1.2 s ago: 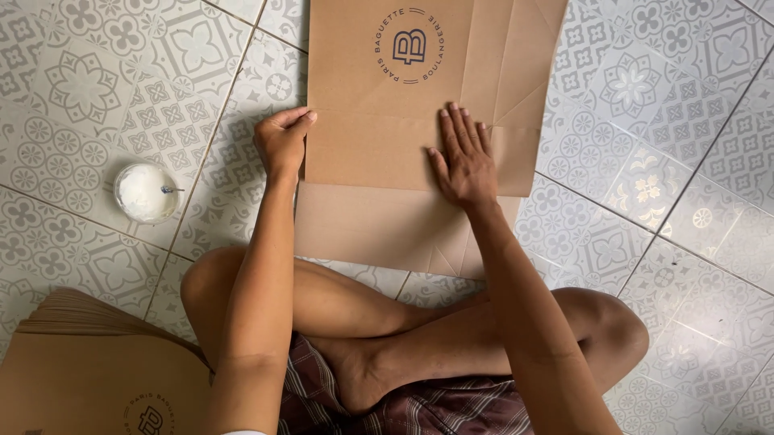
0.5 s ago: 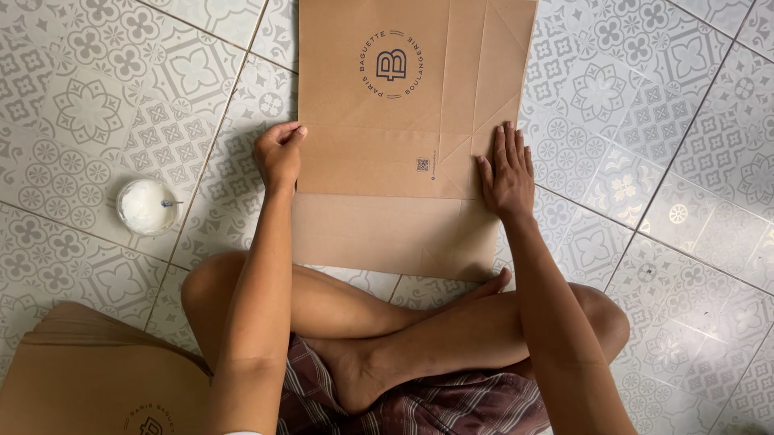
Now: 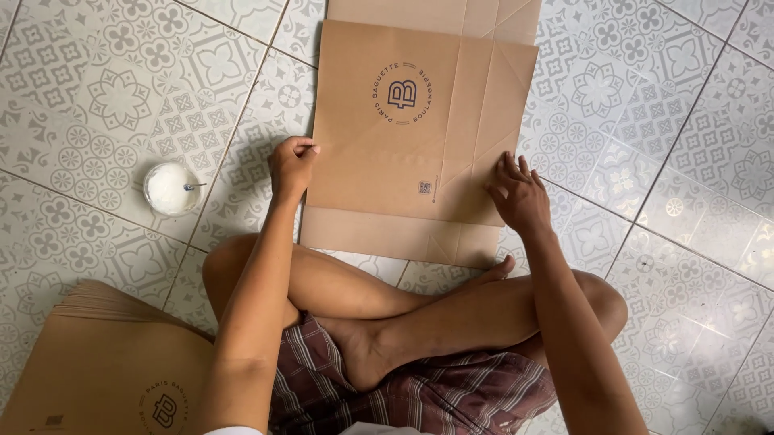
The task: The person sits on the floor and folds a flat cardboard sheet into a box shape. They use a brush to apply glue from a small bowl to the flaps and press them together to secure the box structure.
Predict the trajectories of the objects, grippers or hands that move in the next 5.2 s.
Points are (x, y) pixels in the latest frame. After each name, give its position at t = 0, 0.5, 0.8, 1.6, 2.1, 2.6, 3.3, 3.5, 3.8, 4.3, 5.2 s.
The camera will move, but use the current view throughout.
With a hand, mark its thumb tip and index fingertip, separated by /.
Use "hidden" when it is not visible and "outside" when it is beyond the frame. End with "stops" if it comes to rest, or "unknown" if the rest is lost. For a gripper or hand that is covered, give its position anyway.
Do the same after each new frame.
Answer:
left hand: (317, 148)/(313, 143) (415, 180)/(418, 151) (412, 190)/(414, 158) (362, 176)/(357, 143) (348, 161)/(329, 130) (332, 155)/(310, 130) (305, 160)/(307, 151) (314, 160)/(309, 151) (319, 160)/(313, 152) (318, 151)/(312, 141) (312, 152)/(307, 137)
right hand: (485, 187)/(496, 162) (399, 197)/(414, 158) (412, 194)/(423, 160) (445, 189)/(465, 157) (463, 182)/(492, 157) (463, 179)/(495, 156) (516, 178)/(524, 169) (505, 181)/(512, 173) (508, 175)/(518, 174) (512, 172)/(516, 173) (514, 168)/(530, 161)

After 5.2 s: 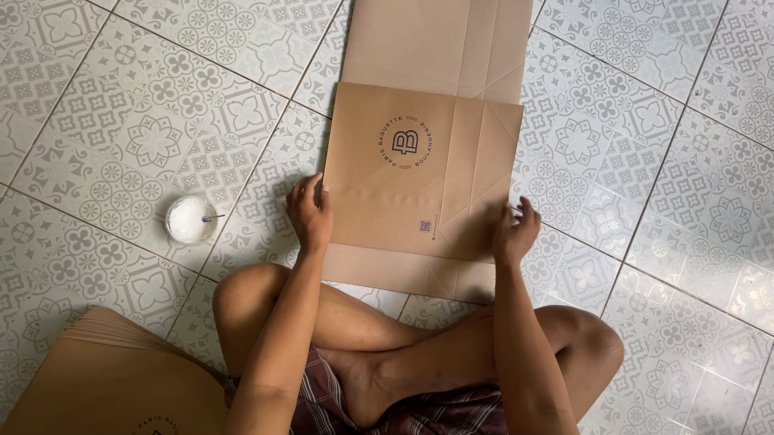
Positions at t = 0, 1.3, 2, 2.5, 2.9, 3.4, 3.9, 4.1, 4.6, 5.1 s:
brown paper bag with Paris Baguette logo: (421, 170) (406, 187) (403, 183) (252, 177) (75, 288) outside outside outside outside outside
left hand: (325, 186)/(321, 173) (330, 192)/(294, 172) (333, 211)/(321, 202) (152, 284)/(140, 269) outside/(7, 431) outside outside/(9, 368) (1, 405)/(15, 369) (107, 295)/(104, 276) (354, 228)/(360, 209)
right hand: (507, 205)/(522, 199) (406, 229)/(416, 199) (479, 149)/(482, 146) (324, 108)/(327, 104) (13, 211)/(17, 203) (67, 430)/(39, 430) outside outside (182, 378)/(196, 372) (480, 232)/(488, 218)

